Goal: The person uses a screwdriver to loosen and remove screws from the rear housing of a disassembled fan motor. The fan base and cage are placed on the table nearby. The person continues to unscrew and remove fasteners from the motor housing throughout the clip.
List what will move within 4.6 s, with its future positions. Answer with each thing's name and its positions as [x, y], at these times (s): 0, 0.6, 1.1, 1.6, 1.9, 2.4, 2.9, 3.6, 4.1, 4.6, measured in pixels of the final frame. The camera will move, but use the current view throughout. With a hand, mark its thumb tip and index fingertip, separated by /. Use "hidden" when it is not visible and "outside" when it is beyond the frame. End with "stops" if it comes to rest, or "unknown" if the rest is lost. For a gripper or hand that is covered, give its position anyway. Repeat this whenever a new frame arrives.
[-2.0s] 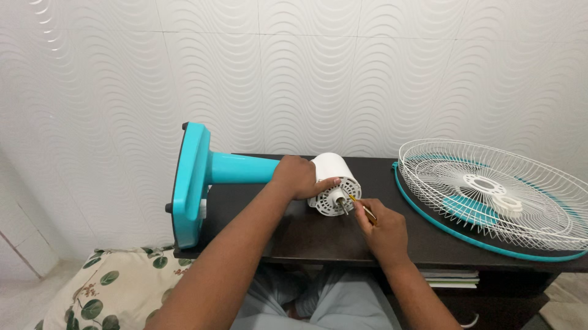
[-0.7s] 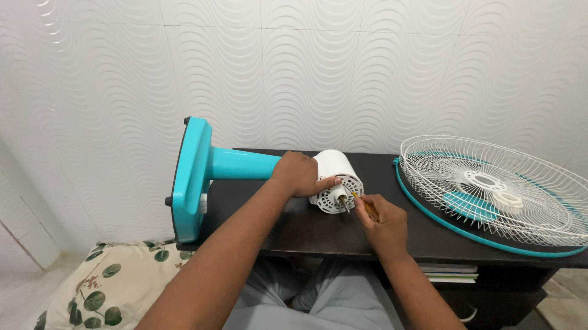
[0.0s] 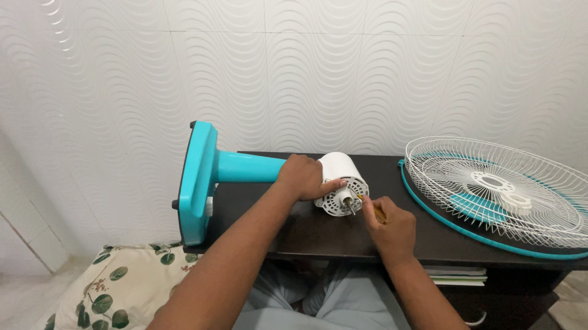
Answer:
right hand: [364, 200]/[369, 207] [357, 202]/[365, 201] [356, 197]/[365, 204] [357, 201]/[366, 202] [359, 196]/[367, 206] [354, 200]/[366, 203] [356, 201]/[361, 202] [359, 198]/[365, 201] [353, 202]/[366, 203] [355, 201]/[360, 195]

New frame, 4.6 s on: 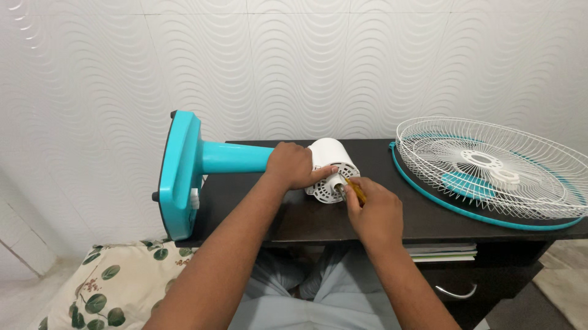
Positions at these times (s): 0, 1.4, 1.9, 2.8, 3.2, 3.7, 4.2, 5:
right hand: [346, 185]/[352, 179] [347, 184]/[358, 186] [349, 188]/[356, 185] [350, 184]/[360, 193] [344, 187]/[353, 187] [348, 188]/[355, 191] [350, 184]/[357, 190] [345, 188]/[353, 192]

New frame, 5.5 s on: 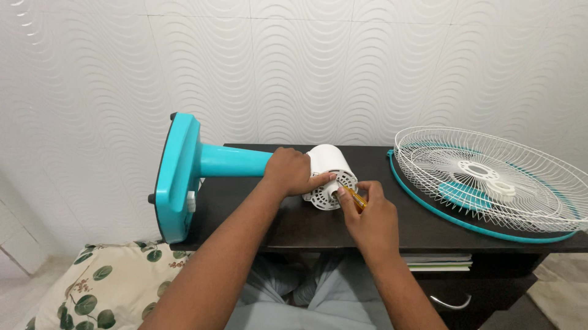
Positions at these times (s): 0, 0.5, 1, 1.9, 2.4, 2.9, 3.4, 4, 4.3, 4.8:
yellow-handled screwdriver: [352, 193] [352, 200] [350, 196] [351, 200] [352, 200] [352, 200] [355, 168] [350, 165] stops
right hand: [344, 194]/[361, 191] [341, 191]/[351, 188] [340, 192]/[351, 186] [344, 201]/[348, 195] [345, 196]/[351, 195] [347, 203]/[348, 192] [340, 185]/[346, 184] [335, 182]/[343, 186] stops

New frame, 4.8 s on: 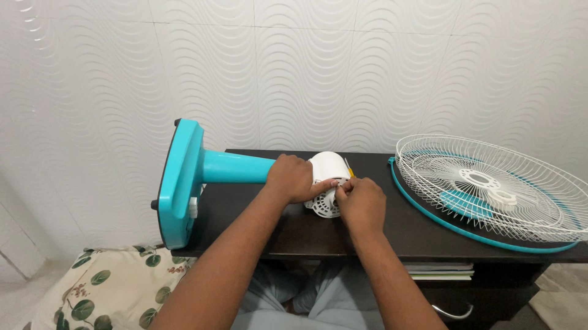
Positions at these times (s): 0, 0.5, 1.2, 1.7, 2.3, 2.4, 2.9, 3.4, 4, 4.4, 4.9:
yellow-handled screwdriver: [351, 172] [356, 175] [355, 174] [356, 173] [357, 171] [358, 172] [359, 173] [359, 174] [358, 172] [375, 177] [433, 210]
right hand: [338, 187]/[345, 192] [338, 188]/[344, 193] [337, 185]/[345, 192] [338, 185]/[345, 191] [337, 187]/[346, 193] [335, 191]/[346, 194] [337, 188]/[346, 193] [336, 187]/[346, 195] [339, 191]/[346, 192] [357, 194]/[364, 197] [422, 221]/[425, 213]

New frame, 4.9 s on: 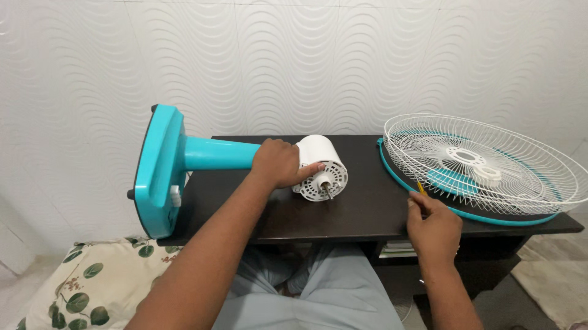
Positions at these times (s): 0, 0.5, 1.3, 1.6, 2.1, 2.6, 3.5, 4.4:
yellow-handled screwdriver: [422, 189] [425, 196] [428, 197] [421, 197] [358, 187] [357, 189] [351, 192] [351, 192]
right hand: [411, 200]/[413, 192] [410, 208]/[414, 206] [411, 212]/[420, 206] [414, 212]/[413, 203] [354, 191]/[359, 188] [354, 184]/[355, 189] [347, 191]/[350, 187] [345, 186]/[349, 193]

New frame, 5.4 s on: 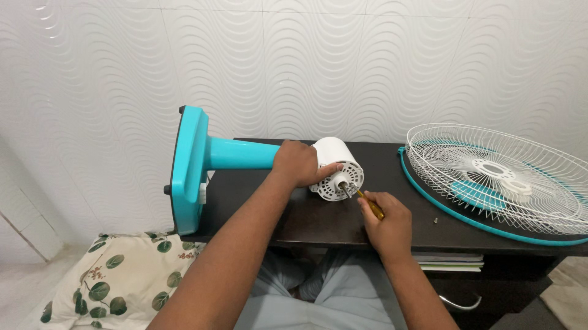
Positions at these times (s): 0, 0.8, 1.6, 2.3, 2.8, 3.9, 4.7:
right hand: [360, 198]/[367, 196] [375, 188]/[370, 195] [366, 197]/[369, 197] [373, 195]/[371, 198] [364, 198]/[369, 192] [362, 201]/[365, 191] [363, 194]/[370, 198]

